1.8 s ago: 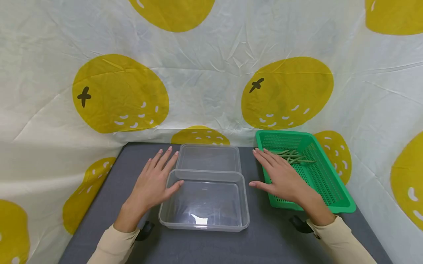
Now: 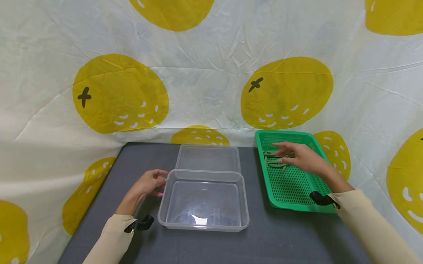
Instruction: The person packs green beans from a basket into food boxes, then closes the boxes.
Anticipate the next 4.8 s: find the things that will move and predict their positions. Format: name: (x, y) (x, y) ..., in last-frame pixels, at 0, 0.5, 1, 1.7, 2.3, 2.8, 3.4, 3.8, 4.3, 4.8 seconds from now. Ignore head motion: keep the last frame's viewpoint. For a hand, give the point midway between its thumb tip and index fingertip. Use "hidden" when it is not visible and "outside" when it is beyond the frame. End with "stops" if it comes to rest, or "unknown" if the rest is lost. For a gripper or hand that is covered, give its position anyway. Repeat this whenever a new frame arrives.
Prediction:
green bean: (280, 165) (280, 165) (280, 165) (280, 165) (282, 166) (282, 164) (282, 159) (281, 156) (277, 157) (271, 159)
right hand: (281, 154) (286, 156) (288, 158) (290, 162) (293, 164) (293, 163) (294, 159) (290, 157) (286, 158) (281, 162)

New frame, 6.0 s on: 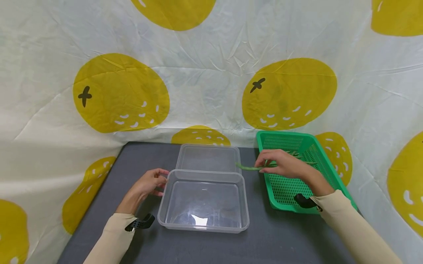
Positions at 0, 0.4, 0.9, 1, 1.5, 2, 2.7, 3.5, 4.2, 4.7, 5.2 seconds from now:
green bean: (254, 169) (248, 170) (237, 175) (235, 176) (225, 181) (217, 188) (211, 195) (208, 200) stops
right hand: (263, 173) (257, 174) (247, 178) (245, 179) (236, 185) (229, 191) (221, 198) (233, 191) (256, 178) (267, 170) (276, 169)

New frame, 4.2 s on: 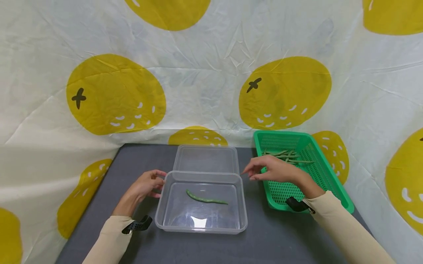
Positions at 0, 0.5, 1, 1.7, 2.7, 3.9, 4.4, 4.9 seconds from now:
right hand: (253, 178) (265, 171) (273, 168) (282, 163) (286, 163) (283, 168) stops

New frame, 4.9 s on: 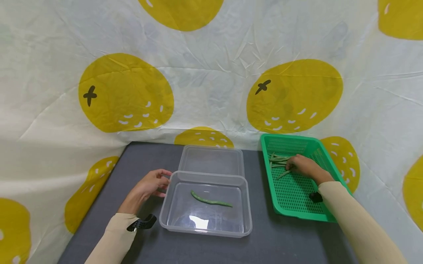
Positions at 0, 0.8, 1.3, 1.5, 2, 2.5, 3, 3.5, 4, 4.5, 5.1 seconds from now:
green bean: (290, 171) (288, 164) (288, 163) (287, 161) (285, 159) (276, 159) (268, 162) (254, 169) (239, 176) (226, 184) (217, 195)
right hand: (293, 172) (293, 165) (293, 164) (294, 162) (293, 160) (285, 161) (275, 165) (261, 171) (247, 179) (234, 188) (224, 198)

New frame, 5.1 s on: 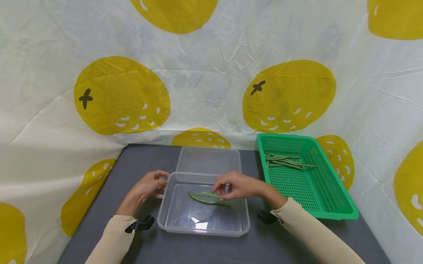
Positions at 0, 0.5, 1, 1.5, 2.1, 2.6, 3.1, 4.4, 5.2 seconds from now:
green bean: (214, 196) (210, 200) (210, 214) stops
right hand: (221, 199) (216, 203) (224, 196) (238, 188) (255, 176) (265, 167) (276, 163) (288, 165) (290, 170)

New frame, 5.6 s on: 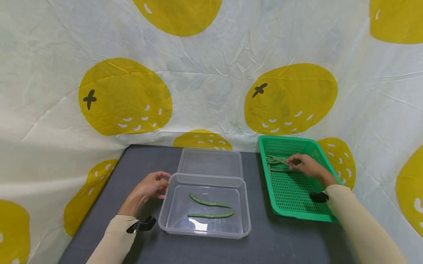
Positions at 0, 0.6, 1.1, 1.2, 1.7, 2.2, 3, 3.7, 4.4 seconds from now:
green bean: (285, 163) (283, 159) (276, 160) (274, 161) (266, 165) (258, 170) (247, 175) (231, 184) (220, 189)
right hand: (294, 166) (290, 161) (283, 162) (281, 163) (273, 169) (266, 174) (254, 180) (239, 189) (227, 194)

